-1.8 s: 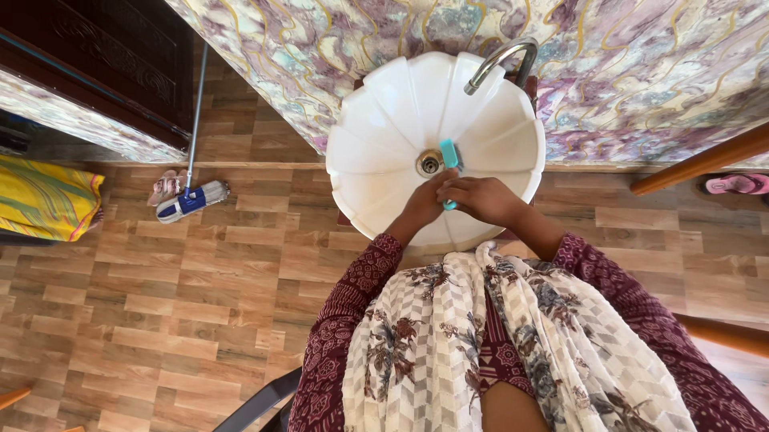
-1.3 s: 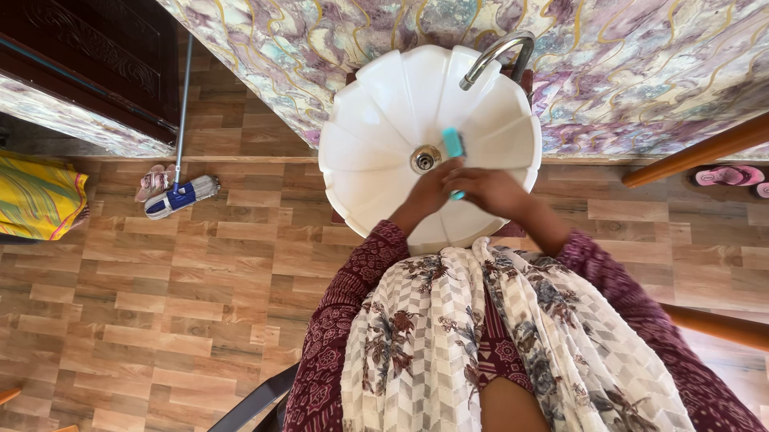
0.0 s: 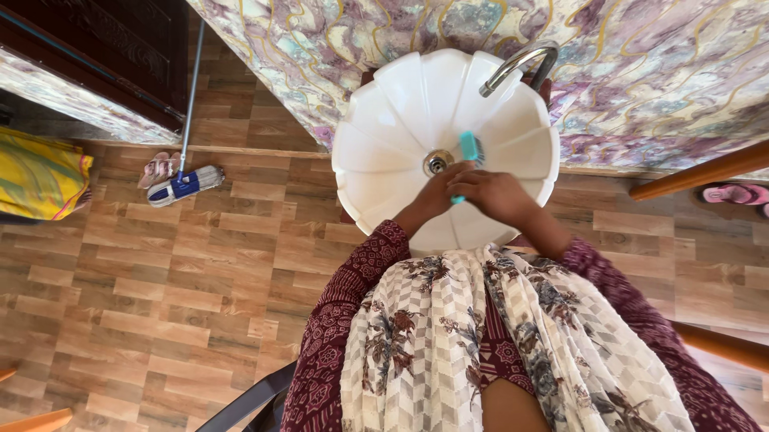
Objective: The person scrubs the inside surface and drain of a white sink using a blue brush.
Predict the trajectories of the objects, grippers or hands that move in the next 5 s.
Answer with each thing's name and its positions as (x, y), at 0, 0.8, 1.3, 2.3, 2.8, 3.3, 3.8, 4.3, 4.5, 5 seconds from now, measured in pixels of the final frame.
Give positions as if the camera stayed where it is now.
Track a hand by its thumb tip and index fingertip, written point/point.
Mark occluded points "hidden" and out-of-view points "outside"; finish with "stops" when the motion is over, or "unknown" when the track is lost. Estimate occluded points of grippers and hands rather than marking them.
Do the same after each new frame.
turquoise scrub brush: (465, 166) (483, 184) (462, 200) (436, 178) (435, 181) (435, 180) (434, 185) (433, 195) (425, 191) (419, 190)
left hand: (471, 190)/(475, 165) (482, 199)/(491, 183) (470, 208)/(468, 202) (444, 195)/(445, 182) (441, 197)/(442, 183) (439, 196)/(438, 179) (438, 201)/(440, 186) (438, 203)/(436, 196) (434, 201)/(432, 189) (430, 200)/(427, 190)
right hand: (462, 195)/(452, 190) (489, 202)/(478, 191) (483, 210)/(468, 197) (449, 195)/(438, 189) (443, 202)/(432, 189) (442, 204)/(435, 191) (440, 207)/(434, 195) (446, 208)/(434, 198) (442, 212)/(429, 198) (439, 211)/(424, 196)

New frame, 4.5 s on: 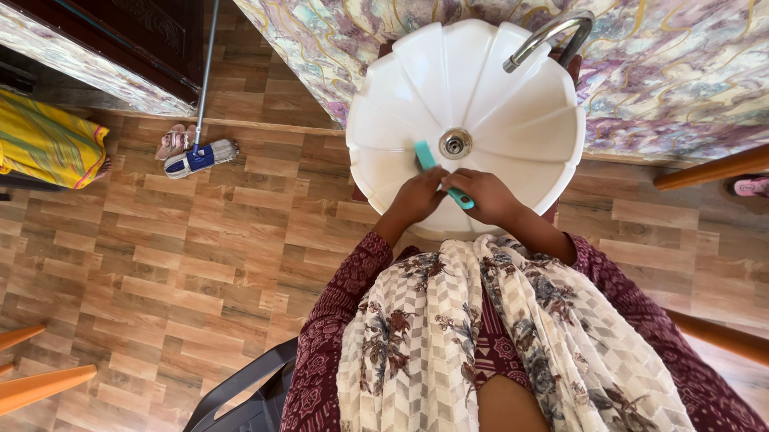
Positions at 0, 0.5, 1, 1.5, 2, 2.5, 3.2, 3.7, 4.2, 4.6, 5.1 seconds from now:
turquoise scrub brush: (441, 178) (435, 176) (448, 167) (458, 170) (474, 150) (463, 154) (511, 117) (518, 93) (532, 89) (533, 83) (535, 78)
left hand: (450, 188)/(448, 175) (445, 187)/(443, 176) (453, 184)/(454, 164) (465, 182)/(466, 168) (481, 165)/(478, 155) (466, 160)/(464, 152) (481, 186)/(488, 144) (492, 158)/(498, 140) (495, 156)/(503, 143) (499, 145)/(505, 136) (498, 138)/(508, 118)
right hand: (458, 200)/(445, 185) (455, 199)/(440, 183) (457, 194)/(446, 178) (466, 188)/(458, 175) (480, 176)/(473, 159) (482, 182)/(468, 166) (498, 153)/(497, 139) (498, 137)/(498, 118) (501, 137)/(501, 124) (502, 134)/(497, 122) (503, 122)/(500, 108)

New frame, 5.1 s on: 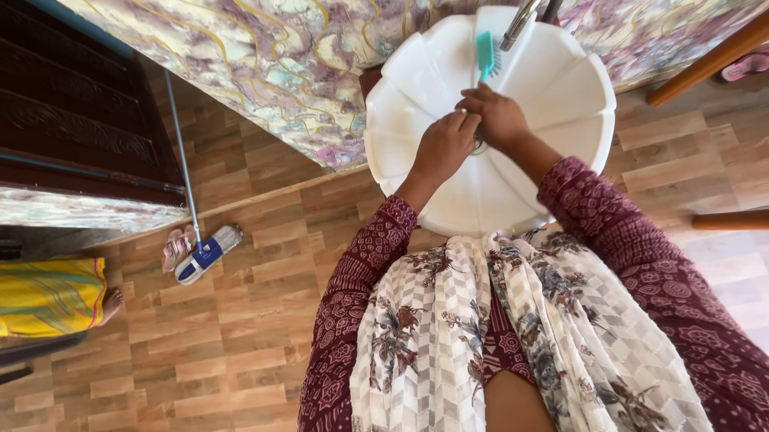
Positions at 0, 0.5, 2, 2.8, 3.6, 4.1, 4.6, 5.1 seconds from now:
turquoise scrub brush: (483, 78) (462, 172) (464, 173) (471, 175) (464, 160) (464, 164) (456, 174) (457, 194)
left hand: (470, 142)/(473, 122) (454, 201)/(465, 190) (503, 155)/(495, 148) (497, 145)/(496, 149) (468, 135)/(467, 137) (475, 146)/(472, 145) (489, 146)/(484, 150) (498, 162)/(493, 167)
right hand: (471, 125)/(463, 114) (460, 198)/(453, 183) (493, 157)/(482, 126) (497, 149)/(484, 136) (470, 134)/(455, 123) (478, 144)/(467, 132) (487, 149)/(483, 134) (498, 163)/(496, 144)

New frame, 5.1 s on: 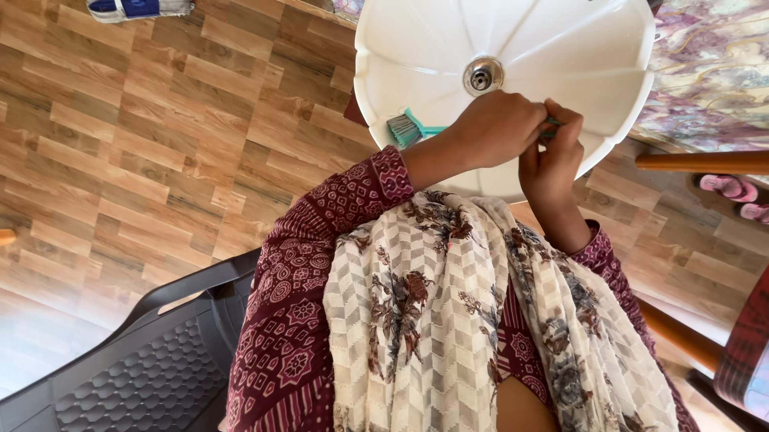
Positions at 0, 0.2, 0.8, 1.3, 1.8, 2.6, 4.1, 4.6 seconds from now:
turquoise scrub brush: (469, 128) (467, 98) (469, 86) (469, 103) (493, 112) (494, 116) outside (575, 4)
left hand: (532, 124)/(521, 126) (518, 116)/(516, 114) (500, 94)/(501, 84) (502, 122)/(498, 111) (479, 141)/(482, 133) (481, 145)/(489, 132) (528, 69)/(544, 34) (515, 83)/(533, 42)
right hand: (534, 124)/(551, 102) (517, 109)/(535, 87) (505, 90)/(511, 71) (497, 123)/(507, 92) (490, 144)/(489, 114) (484, 148)/(493, 109) (540, 49)/(548, 31) (535, 59)/(541, 41)

